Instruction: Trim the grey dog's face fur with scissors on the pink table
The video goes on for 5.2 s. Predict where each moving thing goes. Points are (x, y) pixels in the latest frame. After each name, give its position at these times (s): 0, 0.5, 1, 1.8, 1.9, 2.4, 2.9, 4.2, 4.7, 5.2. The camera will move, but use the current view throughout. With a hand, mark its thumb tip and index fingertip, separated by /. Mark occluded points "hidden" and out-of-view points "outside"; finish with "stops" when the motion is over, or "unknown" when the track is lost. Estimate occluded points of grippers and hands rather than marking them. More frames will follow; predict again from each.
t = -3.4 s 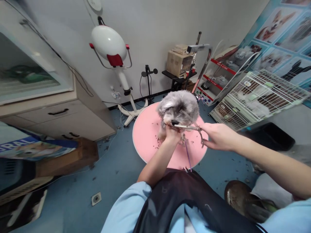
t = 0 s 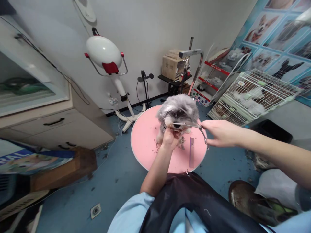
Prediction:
silver grooming scissors: (193, 126) (195, 123) (197, 120) (193, 120) (192, 122) (192, 119) (186, 133) (188, 130) (191, 130) (186, 124)
right hand: (207, 137)/(201, 133) (211, 135)/(204, 134) (212, 132)/(206, 133) (214, 127)/(205, 130) (214, 128)/(205, 129) (209, 127)/(201, 129) (195, 144)/(191, 140) (196, 143)/(192, 141) (198, 138)/(193, 135) (198, 132)/(193, 131)

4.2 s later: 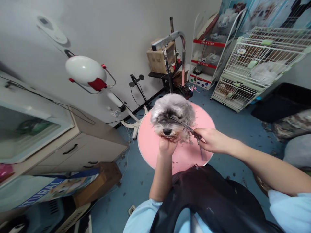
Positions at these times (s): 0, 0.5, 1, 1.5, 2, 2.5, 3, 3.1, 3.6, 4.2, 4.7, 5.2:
silver grooming scissors: (188, 127) (192, 125) (186, 121) (191, 115) (184, 108) (184, 107) (191, 108) (194, 110) (186, 111) (186, 108) (189, 112) (187, 109)
left hand: (166, 122)/(168, 133) (165, 124)/(165, 134) (164, 123)/(166, 135) (162, 125)/(166, 131) (159, 127)/(165, 130) (162, 125)/(164, 131) (161, 125)/(164, 130) (161, 125)/(163, 130) (159, 125)/(162, 131) (157, 123)/(161, 129) stops
right hand: (200, 139)/(195, 139) (202, 133)/(196, 131) (200, 127)/(195, 126) (202, 117)/(198, 117) (196, 107)/(194, 109) (197, 110)/(195, 108) (200, 113)/(196, 109) (201, 115)/(197, 112) (195, 116)/(192, 112) (196, 112)/(192, 109) (198, 115)/(195, 113) (197, 112)/(194, 110)

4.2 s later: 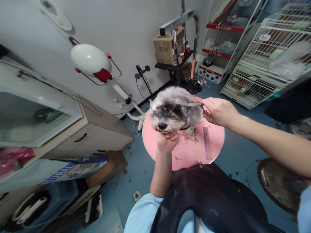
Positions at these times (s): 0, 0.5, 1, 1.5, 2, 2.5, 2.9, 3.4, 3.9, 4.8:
right hand: (205, 110)/(201, 105) (207, 112)/(204, 110) (207, 110)/(203, 107) (207, 110)/(205, 108) (206, 108)/(203, 106) (207, 106)/(203, 106) (207, 105)/(204, 105) (205, 105)/(203, 106) (205, 102)/(202, 106) (210, 106)/(208, 109)

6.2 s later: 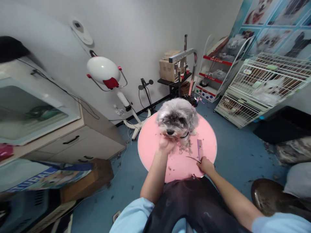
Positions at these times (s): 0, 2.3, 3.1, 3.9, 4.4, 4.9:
silver grooming scissors: (196, 161) (190, 142) (191, 138) (195, 134) (198, 123) (202, 113)
right hand: (198, 162)/(201, 161) (195, 161)/(191, 158) (201, 159)/(197, 157) (212, 150)/(207, 150) unknown

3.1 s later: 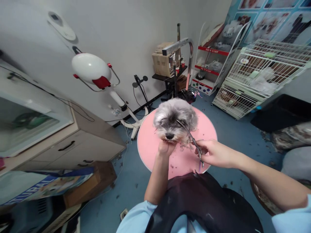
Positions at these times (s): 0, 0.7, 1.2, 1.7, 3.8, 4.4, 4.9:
silver grooming scissors: (191, 137) (196, 132) (199, 121) (202, 109) (207, 117) (207, 112) (203, 100)
right hand: (203, 157)/(200, 155) (215, 148)/(209, 149) unknown

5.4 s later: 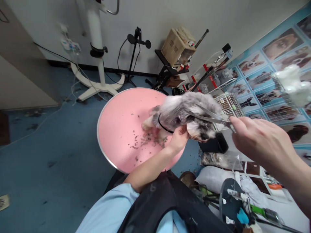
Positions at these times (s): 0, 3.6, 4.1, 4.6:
silver grooming scissors: (218, 121) (216, 116) (212, 113) (204, 127)
right hand: (241, 127)/(234, 128) (246, 122)/(237, 126) (244, 115)/(233, 116) (234, 125)/(220, 123)

